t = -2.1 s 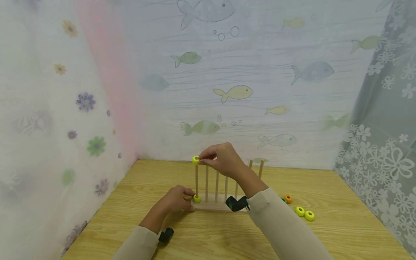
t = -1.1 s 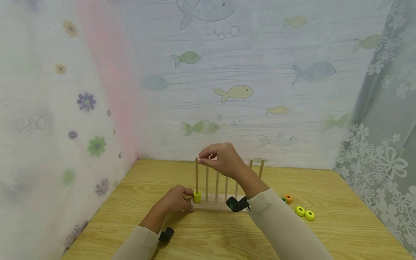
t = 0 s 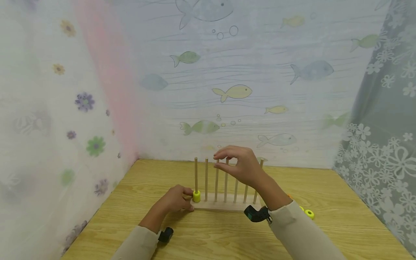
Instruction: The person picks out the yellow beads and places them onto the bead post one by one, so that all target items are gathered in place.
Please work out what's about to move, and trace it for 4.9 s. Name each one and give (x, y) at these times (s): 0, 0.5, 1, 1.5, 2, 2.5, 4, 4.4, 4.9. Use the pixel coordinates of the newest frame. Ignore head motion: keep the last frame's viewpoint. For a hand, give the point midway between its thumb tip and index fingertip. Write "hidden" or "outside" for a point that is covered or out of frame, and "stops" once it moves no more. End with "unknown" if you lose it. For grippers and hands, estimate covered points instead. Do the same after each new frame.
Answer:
right hand: (212, 163) (223, 168) (234, 173) (247, 179) (265, 186) (274, 190) (305, 203) (306, 208) (307, 212)

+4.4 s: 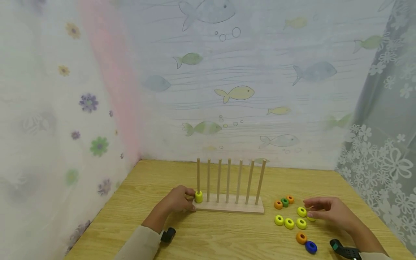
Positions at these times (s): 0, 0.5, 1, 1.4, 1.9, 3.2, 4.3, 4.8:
yellow bead: (311, 217) (311, 217) (311, 216) (311, 215) (311, 214) (308, 200) (297, 181) (288, 172)
right hand: (304, 206) (305, 210) (306, 212) (306, 212) (305, 211) (303, 198) (293, 180) (283, 173)

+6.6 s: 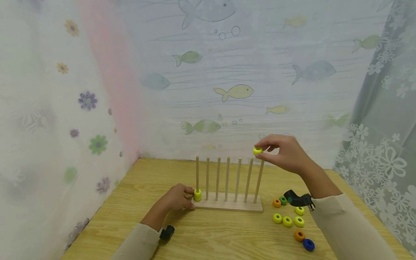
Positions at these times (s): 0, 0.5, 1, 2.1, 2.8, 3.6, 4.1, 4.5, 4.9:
yellow bead: (258, 151) (244, 151) (230, 151) (203, 153) (196, 154) stops
right hand: (253, 153) (241, 153) (227, 154) (200, 155) (194, 152) (194, 153) stops

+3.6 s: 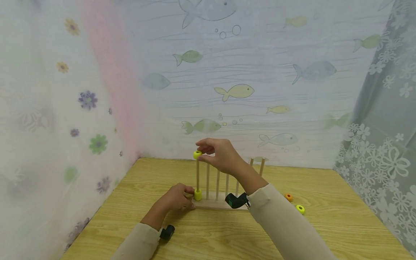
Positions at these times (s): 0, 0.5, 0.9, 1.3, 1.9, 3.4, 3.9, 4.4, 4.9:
yellow bead: (198, 155) (198, 155) (198, 155) (198, 155) (197, 158) (198, 188) stops
right hand: (194, 153) (195, 154) (195, 154) (195, 155) (195, 158) (211, 155) (226, 157) (241, 161) (256, 169)

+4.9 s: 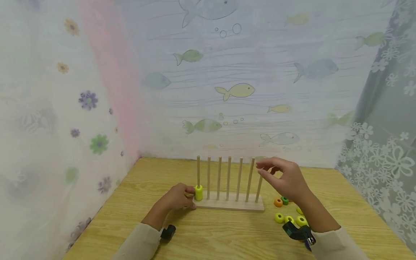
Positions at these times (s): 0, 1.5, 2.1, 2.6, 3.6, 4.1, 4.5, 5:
right hand: (256, 169) (288, 192) (292, 196) (292, 200) (292, 205) (294, 207) stops

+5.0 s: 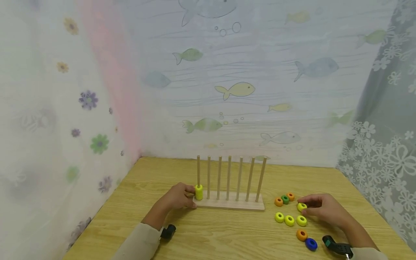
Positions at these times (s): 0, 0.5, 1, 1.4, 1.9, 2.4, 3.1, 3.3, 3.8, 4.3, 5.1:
yellow bead: (302, 207) (302, 202) (302, 198) (298, 194) (300, 184) (294, 175) (287, 167) (285, 164) (281, 159) (277, 153) (258, 150)
right hand: (297, 206) (297, 201) (297, 197) (294, 192) (294, 183) (289, 175) (282, 167) (280, 164) (277, 159) (273, 153) (255, 150)

